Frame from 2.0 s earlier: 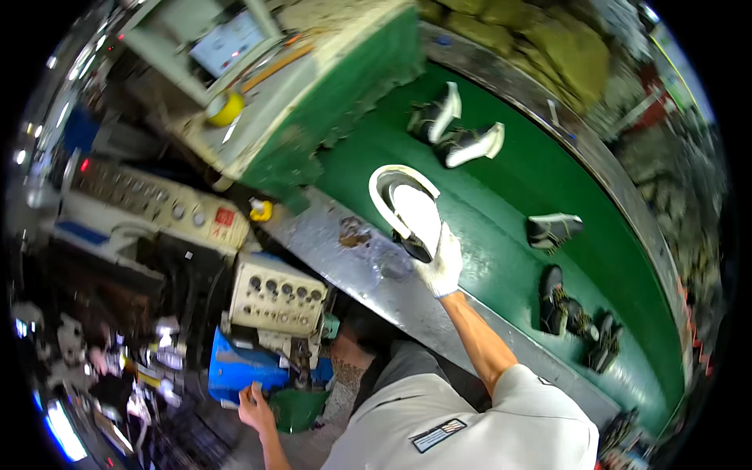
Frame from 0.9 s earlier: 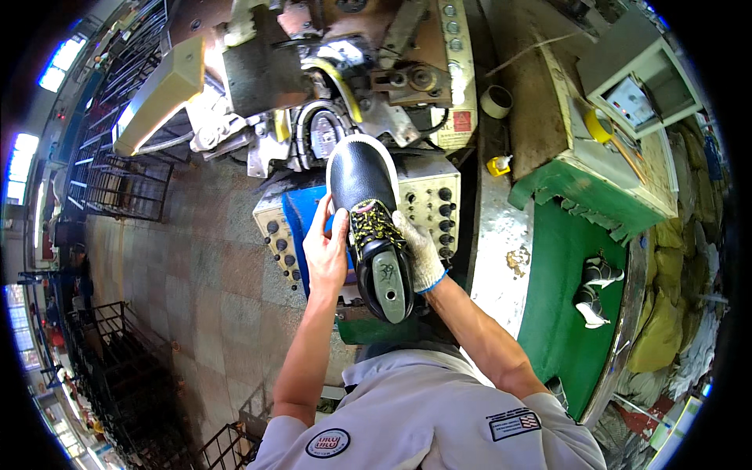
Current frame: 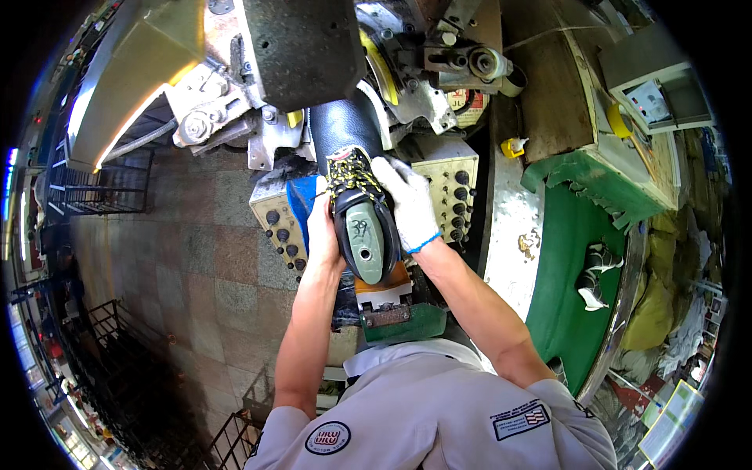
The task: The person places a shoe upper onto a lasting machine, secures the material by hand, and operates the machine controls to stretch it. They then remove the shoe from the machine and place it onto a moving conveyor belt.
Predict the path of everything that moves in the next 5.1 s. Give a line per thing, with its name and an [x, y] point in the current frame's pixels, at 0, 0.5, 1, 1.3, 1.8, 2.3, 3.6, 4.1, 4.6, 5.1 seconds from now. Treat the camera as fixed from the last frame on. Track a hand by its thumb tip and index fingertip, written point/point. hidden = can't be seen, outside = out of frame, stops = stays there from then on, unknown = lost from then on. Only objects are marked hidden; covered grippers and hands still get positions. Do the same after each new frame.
black shoe with yellow laces: [355, 183] [355, 175] [342, 176] [351, 172] [350, 174] [355, 174] [332, 190] [332, 190] [332, 190] [337, 181]
black shoe with yellow laces: [590, 290] [590, 290] [590, 290] [590, 290] [590, 290] [590, 290] [590, 290] [585, 312] [590, 276] [508, 287]
left hand: [324, 187]/[350, 178] [321, 176]/[353, 174] [308, 178]/[340, 180] [316, 174]/[343, 170] [317, 177]/[346, 174] [318, 177]/[351, 177] [317, 188]/[288, 182] [368, 156]/[340, 147] [334, 187]/[305, 173] [367, 218]/[321, 184]
right hand: [375, 167]/[372, 158] [383, 139]/[381, 111] [365, 142]/[386, 109] [380, 148]/[385, 121] [384, 159]/[383, 143] [387, 162]/[365, 171] [543, 305]/[534, 306] [582, 302]/[574, 314] [559, 302]/[591, 290] [491, 350]/[480, 264]

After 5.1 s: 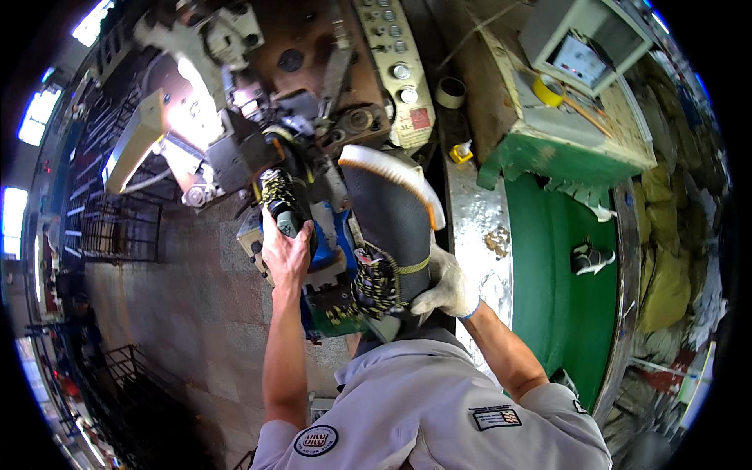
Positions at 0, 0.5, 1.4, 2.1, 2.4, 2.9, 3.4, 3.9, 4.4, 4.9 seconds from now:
black shoe with yellow laces: [281, 197] hidden hidden hidden hidden hidden [307, 306] [392, 273] [506, 291] [542, 352]
black shoe with yellow laces: [388, 241] [300, 220] [291, 189] [293, 192] [290, 188] [292, 214] stops
black shoe with yellow laces: [591, 257] [591, 257] [591, 257] [591, 257] [591, 257] [591, 257] [591, 257] [591, 257] [591, 257] [595, 277]
left hand: [308, 224]/[272, 202] [290, 223]/[278, 208] [277, 200]/[305, 199] [283, 199]/[308, 200] [282, 195]/[310, 194] [350, 301]/[322, 283] [296, 326]/[295, 317] [335, 259]/[350, 246] [535, 271]/[534, 261] [451, 274]/[448, 268]
right hand: [412, 315]/[398, 244] [336, 206]/[320, 213] [319, 177]/[313, 181] [325, 181]/[317, 197] [326, 175]/[318, 191] [437, 232]/[430, 225] [404, 240]/[402, 226] [413, 257]/[397, 228] [559, 279]/[555, 250] [584, 281]/[588, 301]

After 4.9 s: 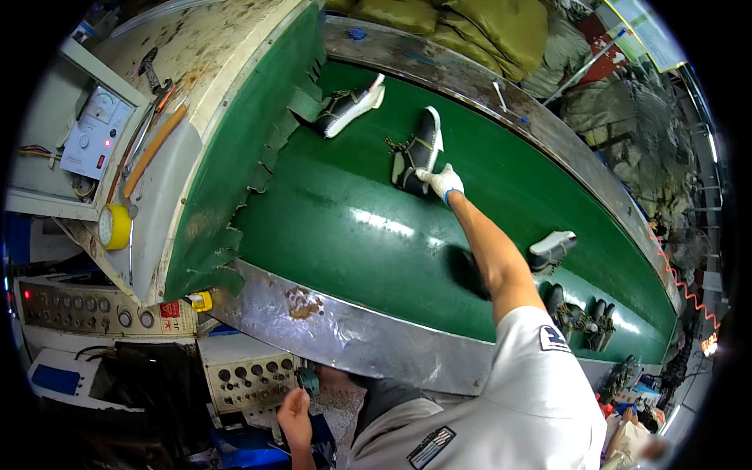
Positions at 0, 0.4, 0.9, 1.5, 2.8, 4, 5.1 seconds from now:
black shoe with yellow laces: [418, 153] [375, 198] [233, 468] outside outside outside outside
left hand: [304, 397]/[300, 391] [298, 403]/[296, 396] [220, 468]/[217, 462] outside outside/[221, 462] [301, 464]/[292, 469] [253, 445]/[267, 421]
right hand: [416, 172]/[449, 166] [398, 229]/[381, 219] [235, 459]/[231, 447] outside/[203, 462] [208, 463]/[215, 459] outside/[238, 454] outside/[258, 414]

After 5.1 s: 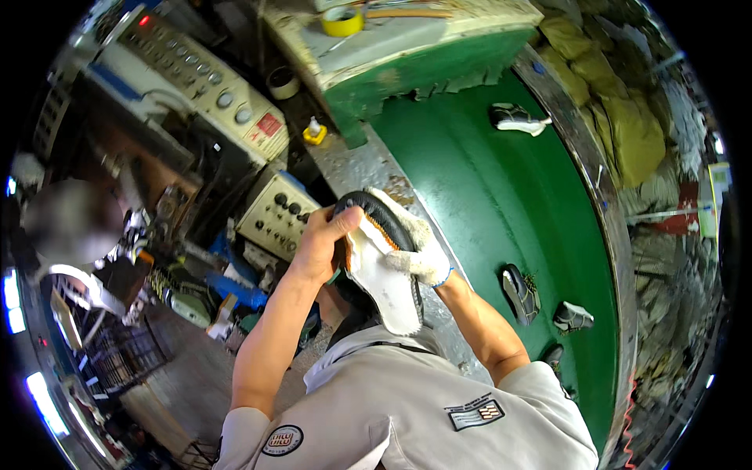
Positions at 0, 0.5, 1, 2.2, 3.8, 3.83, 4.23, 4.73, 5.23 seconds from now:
black shoe with yellow laces: [378, 258] [505, 218] hidden [361, 292] stops
black shoe with yellow laces: [518, 119] [518, 119] [518, 124] [220, 307] [205, 318] [203, 318] [192, 294] [179, 278] [176, 276]
left hand: [353, 211]/[368, 211] [424, 199]/[417, 200] [353, 271]/[355, 276] [188, 299]/[194, 293] [180, 301]/[178, 300] [174, 301]/[174, 298] [166, 285]/[168, 280] [169, 284]/[164, 276] [170, 289]/[187, 272]
right hand: [389, 263]/[373, 196] [482, 196]/[489, 190] [511, 118]/[517, 132] [242, 286]/[245, 252] [216, 296]/[218, 275] [215, 295]/[219, 272] [193, 273]/[198, 254] [181, 256]/[185, 243] [182, 254]/[189, 249]

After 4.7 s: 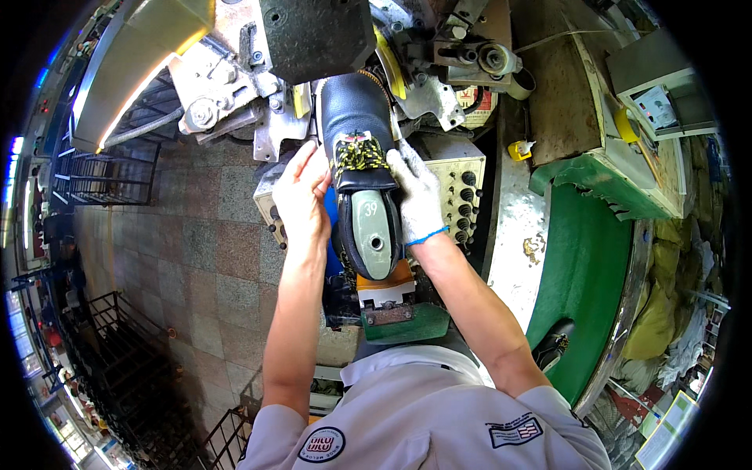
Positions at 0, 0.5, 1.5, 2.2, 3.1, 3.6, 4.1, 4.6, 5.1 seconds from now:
black shoe with yellow laces: [341, 294] [341, 294] [341, 294] [341, 294] [341, 294] [341, 294] [358, 249] [318, 324] [517, 289]
left hand: [322, 163]/[311, 144] [323, 171]/[357, 170] [329, 180]/[365, 172] [324, 177]/[365, 174] [324, 173]/[367, 172] [332, 213]/[336, 209] [375, 267]/[342, 258] [307, 369]/[320, 329] [353, 219]/[313, 200]
right hand: [391, 154]/[389, 138] [393, 152]/[386, 149] [389, 162]/[381, 164] [392, 159]/[388, 154] [386, 160]/[381, 163] [433, 174]/[421, 169] [508, 257]/[498, 245] [458, 311]/[424, 264] [558, 274]/[543, 264]

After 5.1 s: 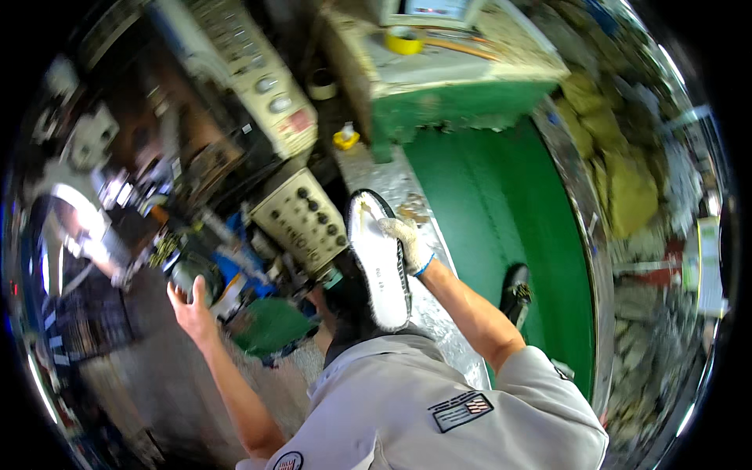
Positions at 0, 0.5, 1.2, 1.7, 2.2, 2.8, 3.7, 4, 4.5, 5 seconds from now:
black shoe with yellow laces: [380, 258] [512, 281] stops
black shoe with yellow laces: [186, 266] [177, 259] [264, 296] [369, 282] [499, 259] [490, 257] stops
black shoe with yellow laces: hidden hidden hidden hidden hidden [488, 117] [366, 218] [259, 254] [195, 248] [188, 252]
left hand: [196, 277]/[177, 277] [199, 268]/[187, 265] [246, 328]/[281, 314] [352, 267]/[357, 248] [277, 288]/[264, 281] [280, 309]/[274, 302] [293, 217]/[294, 211] [220, 241]/[221, 241] [175, 261]/[170, 252] [181, 270]/[186, 255]
right hand: [390, 223]/[377, 224] [442, 239]/[460, 226] [267, 245]/[237, 228] [394, 258]/[380, 215] [496, 219]/[510, 221] [470, 107]/[478, 119] [392, 214]/[373, 210] [274, 237]/[265, 234] [200, 229]/[202, 225] [191, 233]/[200, 205]

